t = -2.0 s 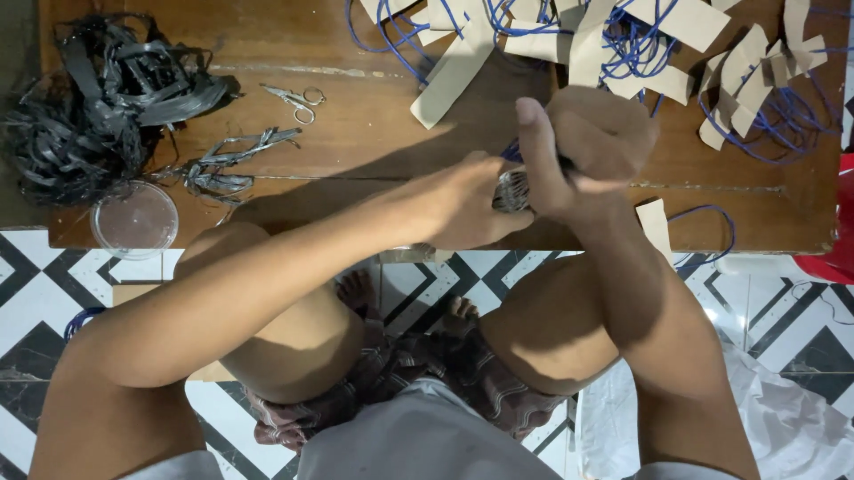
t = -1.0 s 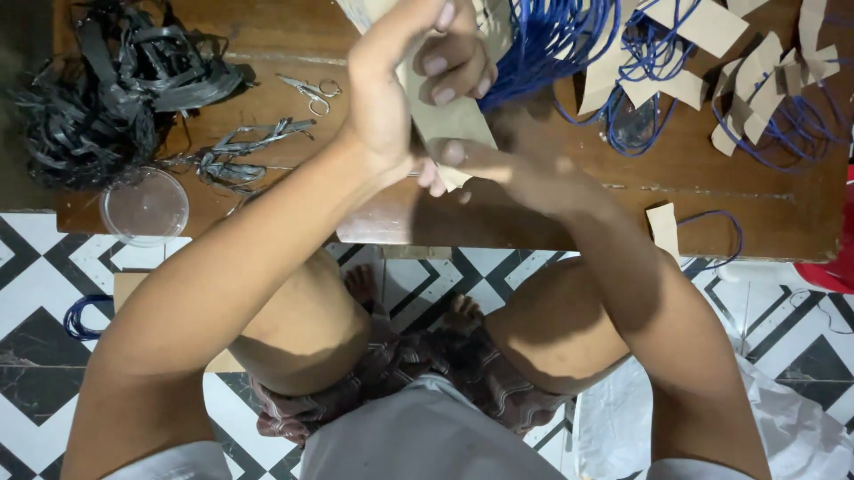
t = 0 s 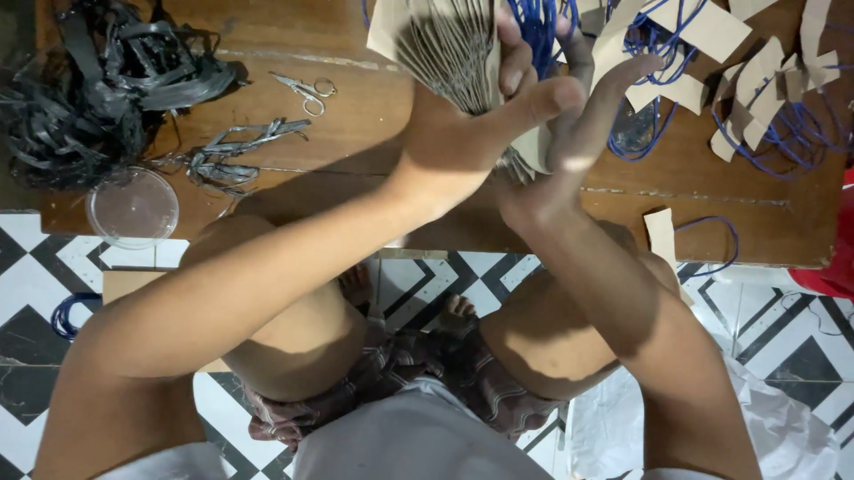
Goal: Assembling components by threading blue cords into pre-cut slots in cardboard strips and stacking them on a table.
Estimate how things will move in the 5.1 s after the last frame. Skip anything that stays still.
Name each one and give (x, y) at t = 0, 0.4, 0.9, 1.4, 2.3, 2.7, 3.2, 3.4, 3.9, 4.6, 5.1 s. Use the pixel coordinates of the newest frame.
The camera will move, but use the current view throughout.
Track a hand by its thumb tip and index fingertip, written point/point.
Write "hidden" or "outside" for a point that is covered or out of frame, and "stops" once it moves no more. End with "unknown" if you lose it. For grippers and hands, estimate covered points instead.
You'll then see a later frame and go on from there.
bundle of cardboard strips with blue cords: (467, 67) (435, 41) (428, 40) (510, 97) (357, 59) (346, 55) (354, 54) (357, 54) (364, 52) (435, 35) (436, 39)
cardboard strip with blue cord loop: hidden hidden hidden hidden (455, 101) (441, 93) (465, 112) (461, 115) (449, 124) (510, 25) (498, 30)
left hand: (562, 107)/(521, 48) (482, 25)/outside (494, 42)/(476, 17) (491, 160)/(502, 106) outside/(378, 29) outside/(355, 22) outside/(358, 26) outside/(356, 25) outside/(362, 19) (488, 45)/(485, 36) (496, 54)/(487, 22)
right hand: (663, 83)/(559, 19) (489, 126)/(509, 55) (486, 138)/(505, 101) (491, 125)/(504, 43) (487, 86)/(471, 65) (481, 115)/(459, 63) (506, 101)/(474, 69) (489, 114)/(477, 84) (477, 147)/(470, 108) (481, 103)/(535, 9) (495, 100)/(515, 26)

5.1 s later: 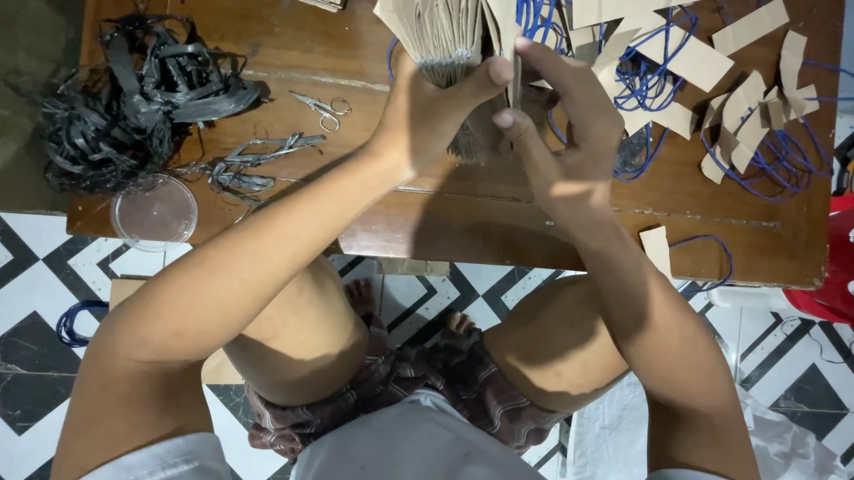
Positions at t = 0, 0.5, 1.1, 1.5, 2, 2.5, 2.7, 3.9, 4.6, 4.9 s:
bundle of cardboard strips with blue cords: (451, 60) (465, 67) (430, 50) (427, 54) (432, 54) (420, 78) (420, 79) (429, 58) (512, 193) (514, 208)
cardboard strip with blue cord loop: (508, 53) (511, 54) (476, 71) (476, 73) hidden hidden hidden hidden hidden hidden
left hand: (506, 75)/(498, 46) (520, 95)/(518, 45) (453, 16)/(488, 22) (490, 49)/(489, 16) (501, 67)/(483, 7) outside/(432, 24) (415, 3)/(431, 49) (474, 36)/(480, 68) (545, 231)/(506, 240) (542, 242)/(508, 248)
right hand: (504, 117)/(525, 50) (498, 115)/(524, 48) (484, 133)/(501, 66) (484, 137)/(500, 71) (473, 139)/(499, 74) (429, 166)/(454, 114) (454, 136)/(459, 114) (439, 174)/(491, 157) (533, 147)/(534, 137) (512, 143)/(559, 181)

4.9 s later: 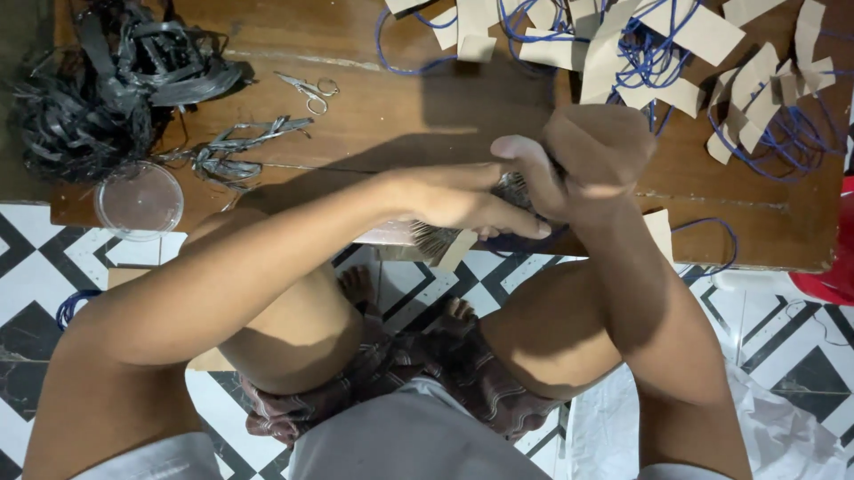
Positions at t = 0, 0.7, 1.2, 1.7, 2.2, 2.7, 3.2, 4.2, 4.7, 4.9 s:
bundle of cardboard strips with blue cords: (507, 197) (517, 89) (517, 101) (348, 49) (336, 51) (341, 38) (401, 33) (435, 43) (526, 117) (511, 136)
cardboard strip with blue cord loop: (476, 28) (476, 28) (476, 28) (476, 28) (479, 22) (539, 12) (578, 19) (495, 62) hidden hidden
left hand: (537, 232)/(502, 238) (521, 146)/(522, 103) (493, 153)/(505, 123) outside/(380, 12) outside outside outside (507, 91)/(483, 17) (530, 173)/(524, 96) (513, 172)/(511, 117)
right hand: (504, 128)/(553, 168) (502, 110)/(529, 10) (503, 92)/(498, 38) (506, 46)/(502, 1) (486, 58)/(484, 64) (610, 17)/outside (618, 45)/(630, 18) (500, 106)/(505, 68) (475, 172)/(532, 59) (459, 180)/(489, 84)

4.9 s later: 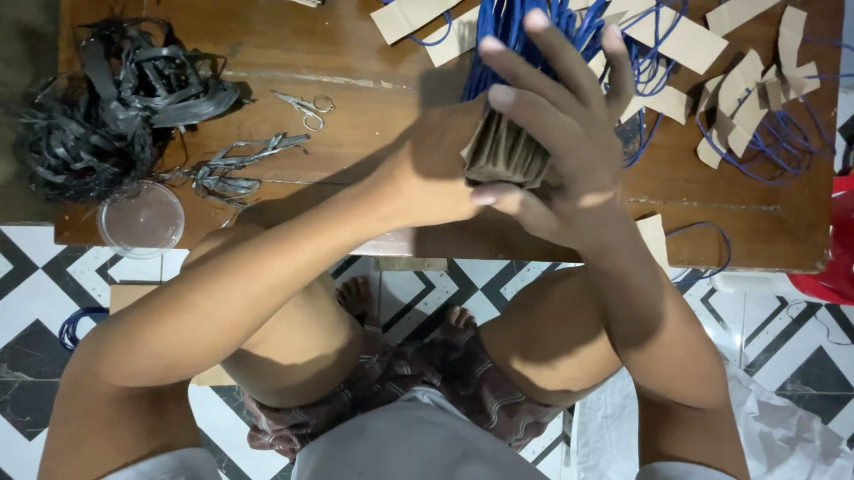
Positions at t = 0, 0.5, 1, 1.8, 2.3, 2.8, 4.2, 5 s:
bundle of cardboard strips with blue cords: (507, 147) (517, 133) (416, 83) (410, 77) (417, 75) (435, 75) (488, 108) (456, 89)
curved cardboard strip with blue cord loop: (572, 55) (572, 55) (572, 55) (571, 92) (629, 38) (570, 67) hidden hidden
left hand: (510, 181)/(508, 128) (506, 178)/(521, 116) (442, 30)/(441, 55) (441, 21)/(440, 69) (448, 37)/(467, 59) (467, 94)/(488, 56) (511, 198)/(519, 120) (472, 163)/(524, 65)
right hand: (457, 190)/(485, 97) (467, 169)/(481, 82) (614, 40)/(648, 23) (552, 129)/(579, 72) (636, 28)/(655, 10) (560, 135)/(571, 93) (563, 108)/outside (586, 73)/(580, 55)

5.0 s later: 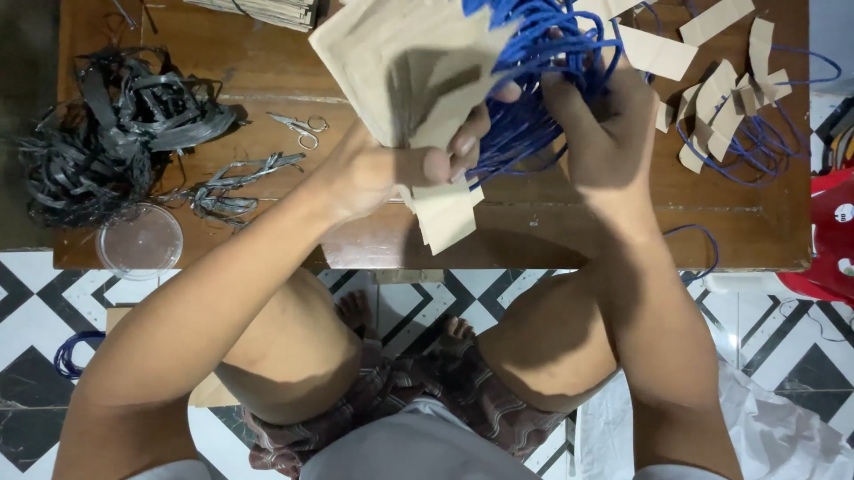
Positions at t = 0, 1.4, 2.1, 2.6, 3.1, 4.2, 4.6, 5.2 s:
bundle of cardboard strips with blue cords: (434, 107) (406, 108) (430, 109) (401, 96) (418, 103) (418, 102) (428, 102) (453, 121)
left hand: (451, 177)/(496, 82) (423, 157)/(476, 72) (460, 191)/(499, 115) (407, 123)/(467, 41) (449, 176)/(500, 93) (449, 168)/(461, 131) (452, 182)/(462, 143) (467, 212)/(484, 86)
right hand: (558, 86)/(551, 69) (563, 82)/(581, 58) (518, 101)/(592, 35) (549, 88)/(579, 38) (546, 88)/(610, 35) (556, 72)/(584, 57) (562, 81)/(592, 59) (573, 77)/(578, 71)

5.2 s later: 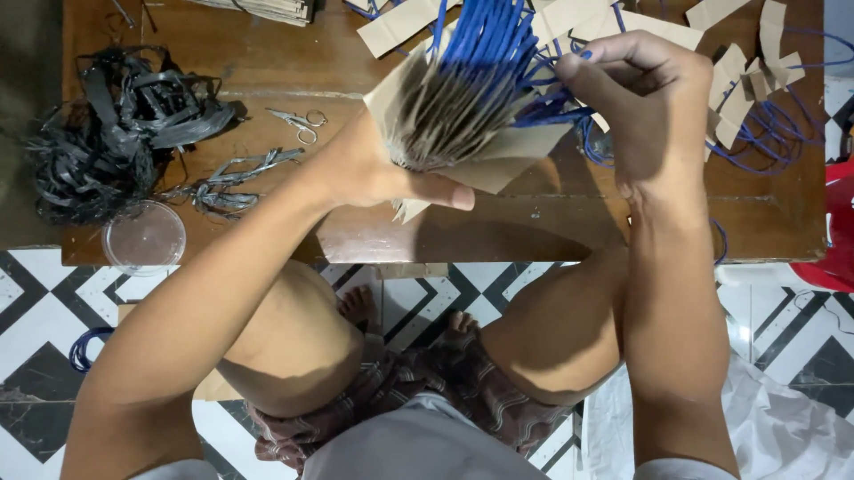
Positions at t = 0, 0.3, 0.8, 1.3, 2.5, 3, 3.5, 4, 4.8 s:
bundle of cardboard strips with blue cords: (447, 113) (436, 107) (425, 106) (416, 97) (459, 94) (477, 115) (495, 114) (488, 103) (414, 155)
left hand: (462, 206)/(477, 76) (451, 190)/(471, 73) (414, 157)/(481, 97) (431, 157)/(489, 83) (498, 176)/(497, 107) (493, 200)/(502, 126) (500, 201)/(506, 127) (483, 159)/(490, 139) (402, 183)/(424, 188)
right hand: (571, 65)/(575, 59) (582, 62)/(576, 38) (577, 60)/(575, 48) (556, 92)/(607, 6) (544, 116)/outside (492, 126)/(521, 29) (466, 165)/(511, 28) (464, 163)/(477, 38) (490, 236)/(476, 228)

